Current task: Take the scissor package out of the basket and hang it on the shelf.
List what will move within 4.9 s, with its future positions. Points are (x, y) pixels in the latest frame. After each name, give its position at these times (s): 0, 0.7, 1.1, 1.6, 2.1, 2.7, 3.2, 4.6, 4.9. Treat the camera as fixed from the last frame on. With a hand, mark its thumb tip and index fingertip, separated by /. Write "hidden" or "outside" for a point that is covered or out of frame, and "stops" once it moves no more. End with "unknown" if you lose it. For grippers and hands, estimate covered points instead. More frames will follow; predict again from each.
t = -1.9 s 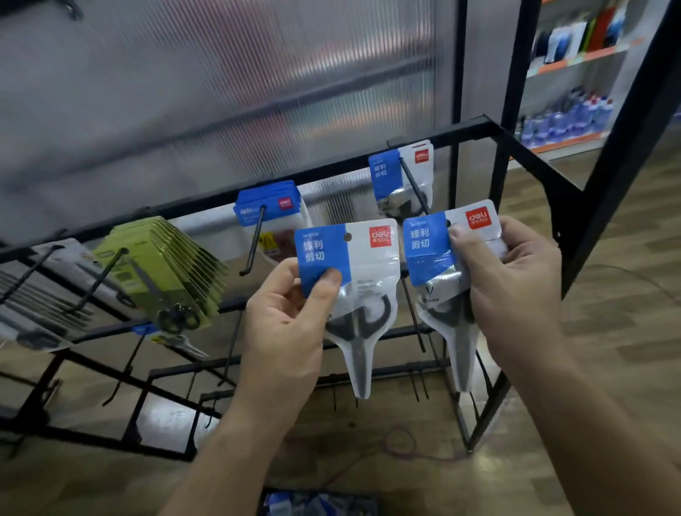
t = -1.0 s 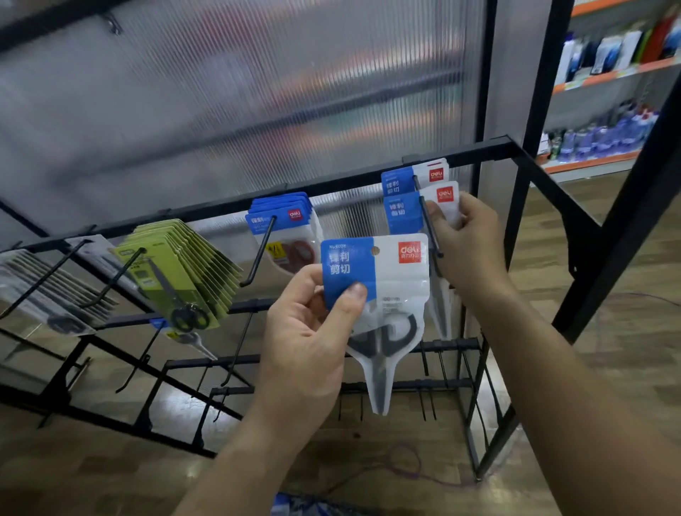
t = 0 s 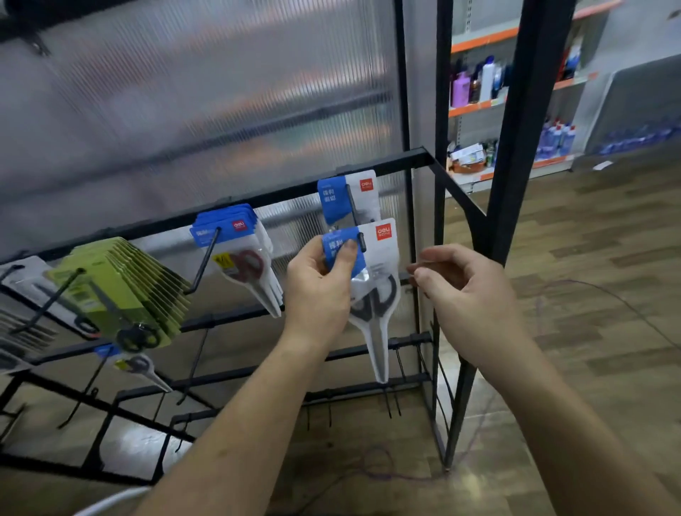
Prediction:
black scissors in blue-white pack: (369, 290) (374, 240) stops
left hand: (349, 241)/(356, 241) (310, 302)/(306, 287) (103, 487)/(114, 447) outside outside outside outside outside outside
right hand: (419, 267)/(417, 250) (372, 328)/(374, 293) (212, 448)/(224, 387) outside outside outside outside outside outside

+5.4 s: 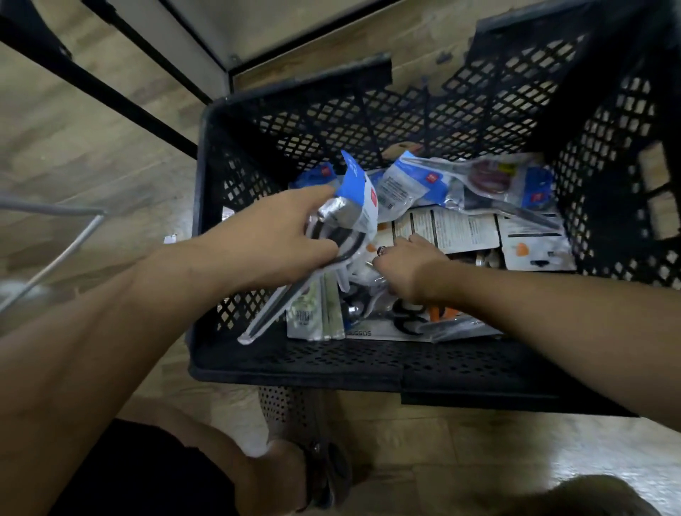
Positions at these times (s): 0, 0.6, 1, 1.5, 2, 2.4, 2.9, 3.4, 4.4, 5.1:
black scissors in blue-white pack: (330, 239) (302, 148) (316, 152) (320, 136) (329, 103) (307, 83) hidden hidden hidden hidden
black scissors in blue-white pack: (378, 293) (402, 148) (416, 155) (414, 97) (366, 0) outside hidden hidden hidden hidden
left hand: (333, 245)/(356, 229) (296, 129)/(304, 112) (309, 108)/(322, 115) (314, 108)/(323, 114) (307, 71)/(306, 116) (281, 71)/(297, 75) unknown
right hand: (393, 277)/(388, 274) (428, 195)/(407, 192) (415, 192)/(401, 201) (410, 142)/(389, 144) (433, 50)/(406, 95) outside/(492, 21) unknown

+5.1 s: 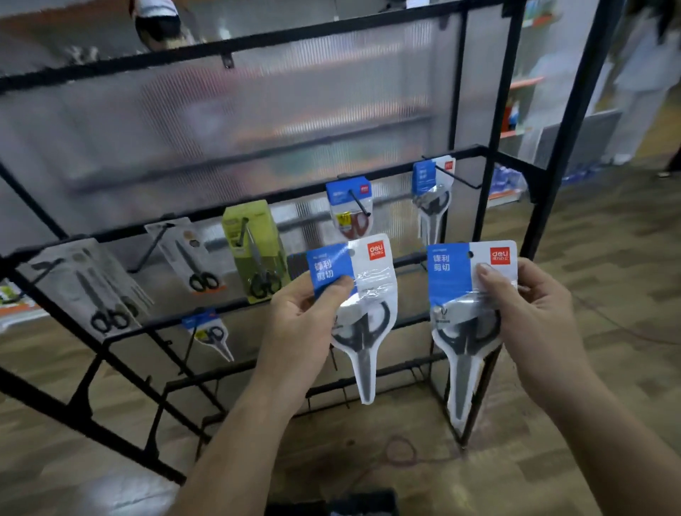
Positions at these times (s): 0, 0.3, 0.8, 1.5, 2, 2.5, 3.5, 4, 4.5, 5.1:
black scissors in blue-white pack: (360, 311) (405, 273) (441, 242) (445, 240) (457, 237) (465, 236) (437, 207) stops
black scissors in blue-white pack: (468, 321) (489, 262) (507, 201) (493, 193) (449, 176) (467, 168) hidden hidden hidden hidden
left hand: (349, 277)/(369, 269) (399, 239)/(417, 233) (446, 200)/(455, 189) (460, 197)/(460, 193) (469, 191)/(469, 192) (473, 194)/(471, 194) (421, 207)/(411, 204) (308, 315)/(298, 295) (193, 442)/(179, 400) (230, 467)/(229, 424)
right hand: (483, 267)/(472, 273) (504, 228)/(497, 235) (493, 187)/(486, 195) (474, 184)/(471, 189) (443, 168)/(444, 187) (466, 199)/(471, 199) (451, 225)/(444, 217) (364, 303)/(361, 272) (293, 413)/(302, 359) (317, 485)/(331, 425)

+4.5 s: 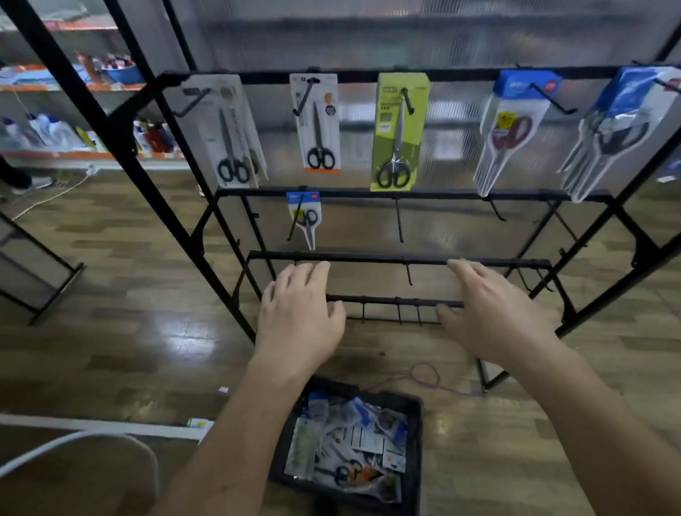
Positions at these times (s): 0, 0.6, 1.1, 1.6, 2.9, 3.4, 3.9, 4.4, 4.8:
red scissors in blue-topped pack: hidden hidden hidden hidden hidden hidden (387, 430) (366, 454) (352, 453)
left hand: (336, 293)/(322, 254) (357, 325)/(356, 291) (299, 323)/(300, 293) (306, 334)/(308, 303) (330, 450)/(332, 430) (348, 448)/(349, 424) (353, 445)/(355, 422) (349, 451)/(353, 422) (348, 456)/(357, 423)
right hand: (435, 297)/(449, 251) (445, 364)/(461, 320) (368, 353)/(387, 309) (357, 358)/(377, 310) unknown

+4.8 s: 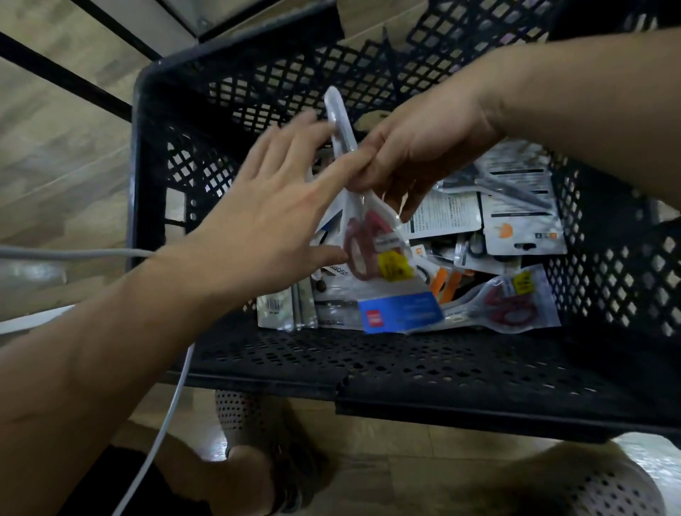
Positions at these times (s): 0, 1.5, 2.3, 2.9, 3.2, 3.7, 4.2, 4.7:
red scissors in blue-topped pack: (375, 243) (292, 192) (272, 199) (197, 126) hidden hidden hidden hidden
black scissors in blue-white pack: (468, 179) (393, 192) (366, 135) (333, 66) hidden hidden hidden hidden
left hand: (357, 253)/(361, 140) (313, 204)/(311, 182) (268, 170)/(277, 162) (179, 133)/(202, 130) unknown
right hand: (351, 187)/(348, 210) (392, 202)/(391, 207) unknown

